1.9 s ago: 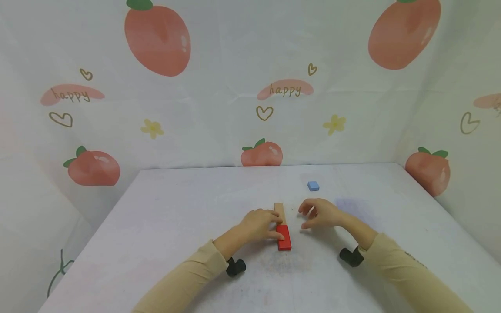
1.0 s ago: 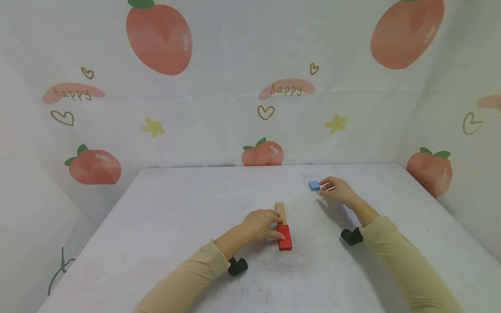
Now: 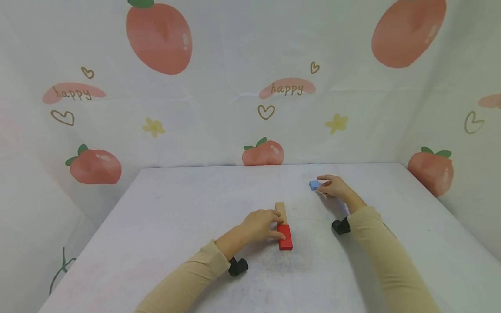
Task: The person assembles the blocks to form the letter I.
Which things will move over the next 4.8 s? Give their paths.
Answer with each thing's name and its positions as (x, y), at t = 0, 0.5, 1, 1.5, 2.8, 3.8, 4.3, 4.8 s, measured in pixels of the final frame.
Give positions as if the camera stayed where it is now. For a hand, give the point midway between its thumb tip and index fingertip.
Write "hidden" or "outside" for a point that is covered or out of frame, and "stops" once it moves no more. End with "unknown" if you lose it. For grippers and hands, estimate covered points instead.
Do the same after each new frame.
small blue square block: (315, 185) (314, 185) (314, 185) (314, 185) (308, 187) (303, 191) (300, 193) (298, 194)
right hand: (317, 185) (316, 186) (316, 187) (316, 186) (311, 188) (305, 192) (301, 194) (299, 196)

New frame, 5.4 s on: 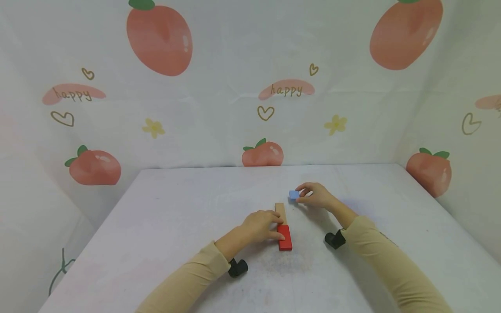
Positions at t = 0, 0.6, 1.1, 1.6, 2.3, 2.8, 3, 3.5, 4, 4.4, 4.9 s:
small blue square block: (294, 196) (290, 195) (288, 195) (285, 195) (283, 195) (283, 195) (282, 195) (281, 195) stops
right hand: (295, 198) (291, 197) (289, 198) (287, 197) (285, 197) (284, 197) (283, 197) (281, 197) stops

